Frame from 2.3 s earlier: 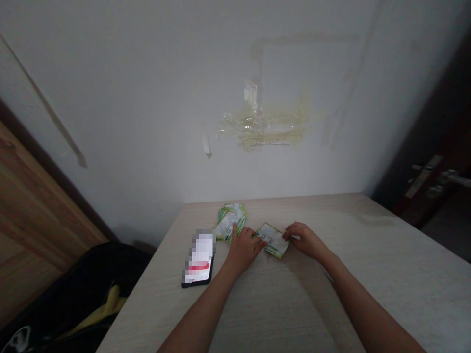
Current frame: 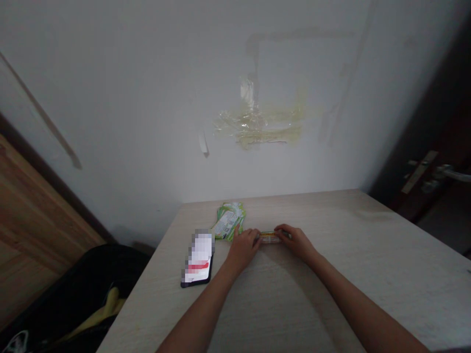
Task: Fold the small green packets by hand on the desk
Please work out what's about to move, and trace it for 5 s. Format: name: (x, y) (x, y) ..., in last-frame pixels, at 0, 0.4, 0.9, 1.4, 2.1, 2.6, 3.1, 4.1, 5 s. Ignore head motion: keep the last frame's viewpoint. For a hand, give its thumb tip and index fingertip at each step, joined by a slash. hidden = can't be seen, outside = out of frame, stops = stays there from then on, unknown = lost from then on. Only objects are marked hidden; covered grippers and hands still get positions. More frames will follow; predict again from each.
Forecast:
left hand: (261, 239)/(260, 236) (261, 238)/(260, 230) (262, 240)/(263, 240) (261, 240)/(264, 238) (269, 248)/(272, 243) (266, 249)/(269, 243) stops

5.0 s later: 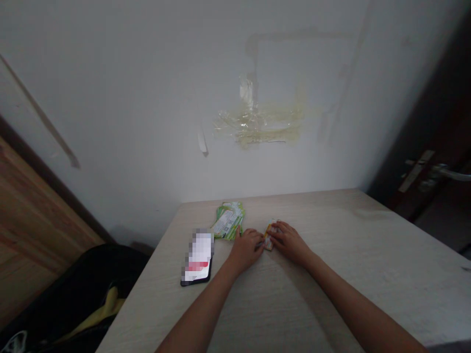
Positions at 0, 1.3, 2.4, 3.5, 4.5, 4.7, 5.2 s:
right hand: (272, 240)/(266, 233) (273, 239)/(267, 232) (275, 236)/(273, 236) (277, 233)/(274, 233) (276, 242)/(274, 233) (275, 246)/(274, 233) (275, 249)/(274, 233)

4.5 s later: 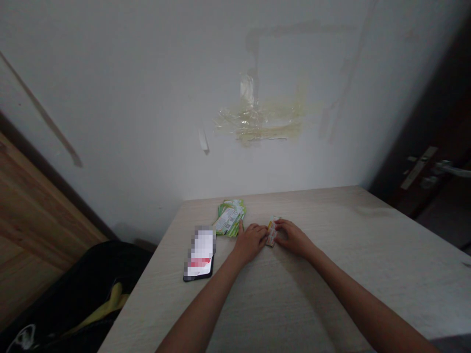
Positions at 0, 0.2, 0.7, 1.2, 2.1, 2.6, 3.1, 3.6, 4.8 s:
right hand: (277, 239)/(275, 230) (276, 242)/(275, 230) (276, 246)/(275, 230) (280, 232)/(277, 232) (284, 226)/(281, 224) (285, 222)/(281, 219) (284, 222)/(280, 217) (279, 229)/(275, 225) (280, 250)/(275, 226)

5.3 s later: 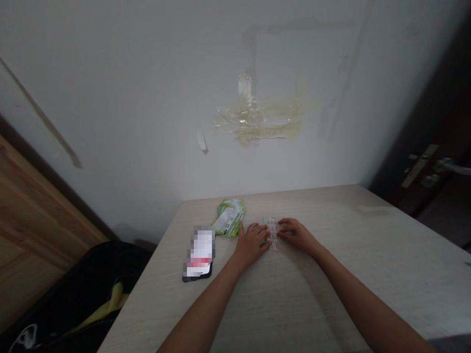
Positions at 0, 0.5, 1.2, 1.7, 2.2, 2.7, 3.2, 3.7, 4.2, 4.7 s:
small green and white packet: (271, 233) (271, 233) (271, 233) (271, 234) (273, 234) (270, 220) (268, 221) (266, 223) (268, 229) (267, 227)
left hand: (271, 243)/(271, 234) (270, 243)/(271, 234) (271, 243)/(271, 234) (266, 242)/(269, 230) (269, 243)/(266, 231) (262, 233)/(261, 217) (263, 233)/(264, 227) (262, 238)/(263, 231) (268, 250)/(264, 231) (267, 241)/(263, 232)
right hand: (280, 233)/(279, 235) (278, 232)/(277, 233) (278, 223)/(275, 218) (278, 230)/(275, 216) (282, 226)/(282, 226) (281, 227)/(278, 225) (274, 238)/(270, 236) (275, 241)/(271, 235) (287, 239)/(272, 230) (284, 237)/(275, 229)

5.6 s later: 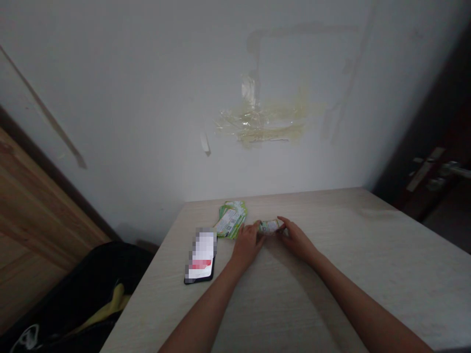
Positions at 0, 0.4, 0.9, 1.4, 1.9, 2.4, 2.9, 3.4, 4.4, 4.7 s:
left hand: (263, 237)/(261, 222) (261, 235)/(257, 217) (265, 238)/(266, 235) stops
right hand: (280, 234)/(278, 218) (278, 235)/(279, 215) (276, 241)/(270, 232) (275, 243)/(270, 236) (273, 241)/(273, 235) (277, 241)/(273, 235) (284, 243)/(273, 235) (288, 244)/(271, 234) (278, 242)/(272, 241) (274, 237)/(271, 236)

